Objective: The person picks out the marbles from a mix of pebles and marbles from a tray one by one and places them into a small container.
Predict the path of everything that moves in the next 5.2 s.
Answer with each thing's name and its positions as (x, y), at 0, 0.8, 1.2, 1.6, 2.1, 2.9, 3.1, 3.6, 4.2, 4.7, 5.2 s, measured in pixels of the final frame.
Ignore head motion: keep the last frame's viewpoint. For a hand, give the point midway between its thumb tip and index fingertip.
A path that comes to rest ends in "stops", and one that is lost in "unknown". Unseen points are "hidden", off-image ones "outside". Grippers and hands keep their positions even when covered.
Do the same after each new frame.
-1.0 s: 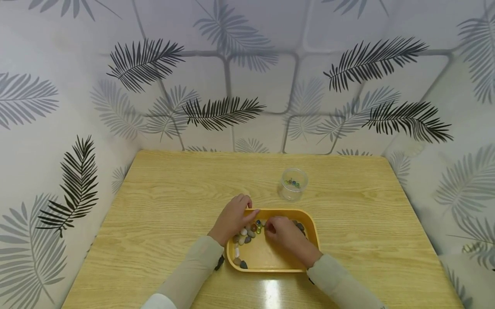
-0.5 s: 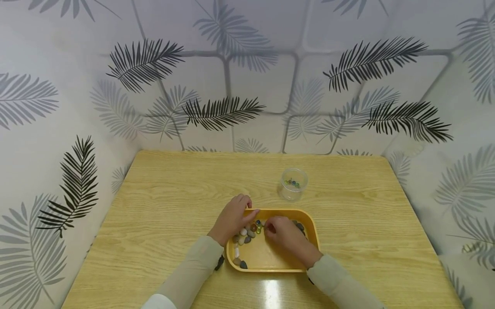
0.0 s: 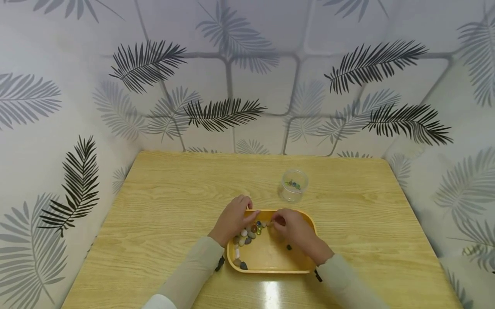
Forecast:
small glass marble: (272, 223) (292, 196) (293, 183) (291, 183) (288, 183) hidden hidden hidden hidden hidden hidden
right hand: (272, 217) (289, 193) (291, 183) (289, 181) (285, 182) (288, 178) (291, 177) (292, 183) (284, 201) (278, 212) (269, 221)

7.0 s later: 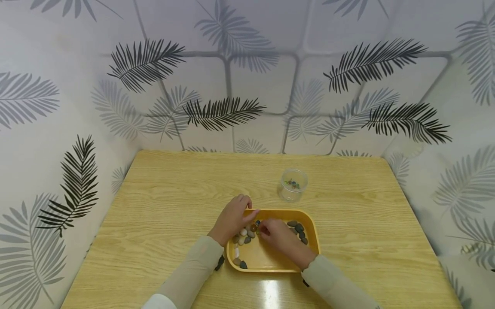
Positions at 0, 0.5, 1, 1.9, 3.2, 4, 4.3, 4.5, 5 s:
yellow-green glass marble: (258, 231) (258, 231) (258, 232) (266, 225) (297, 185) (291, 182) (288, 182) (288, 182) hidden
right hand: (259, 225) (258, 228) (258, 229) (266, 221) (294, 183) (288, 180) (285, 181) (285, 181) (289, 179)

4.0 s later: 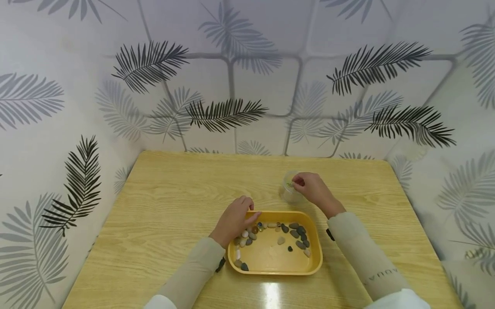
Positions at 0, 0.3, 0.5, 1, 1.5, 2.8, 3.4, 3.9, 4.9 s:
right hand: (290, 181) (288, 182) (287, 183) (291, 181) (297, 185) (276, 218) (266, 223) (262, 226) (261, 230)

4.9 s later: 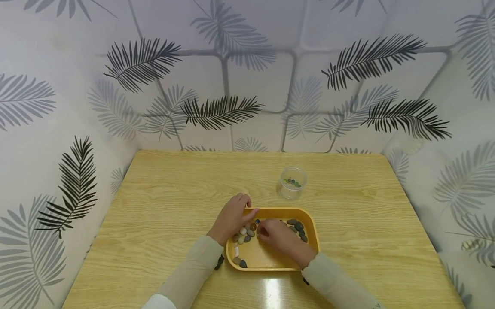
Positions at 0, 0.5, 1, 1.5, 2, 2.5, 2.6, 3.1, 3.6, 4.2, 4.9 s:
green glass marble: (258, 227) (258, 227) (264, 225) (283, 204) (296, 188) (290, 181) (289, 180) (286, 180) hidden hidden hidden
right hand: (258, 227) (258, 227) (265, 221) (281, 201) (293, 186) (288, 181) (287, 180) (283, 179) (283, 179) (289, 177) (295, 183)

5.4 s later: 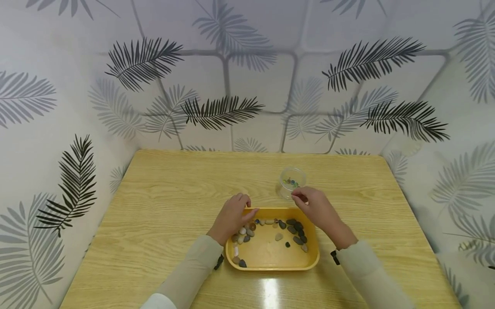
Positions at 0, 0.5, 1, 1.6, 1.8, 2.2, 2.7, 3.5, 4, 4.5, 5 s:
right hand: (289, 194) (279, 207) (268, 216) (261, 218) (260, 219) (260, 218) (258, 219) stops

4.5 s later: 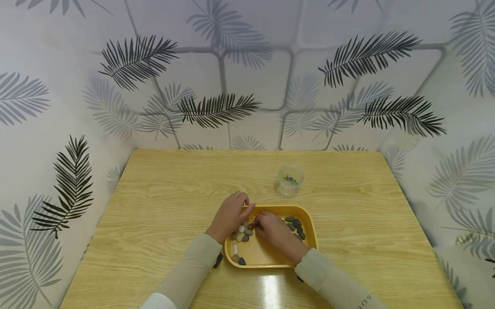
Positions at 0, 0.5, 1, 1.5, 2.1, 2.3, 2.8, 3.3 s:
dark blue glass marble: (254, 223) (254, 223) (261, 220) (284, 202) (300, 184) (299, 182) (296, 180) (295, 180)
right hand: (256, 220) (256, 220) (263, 215) (282, 198) (296, 182) stops

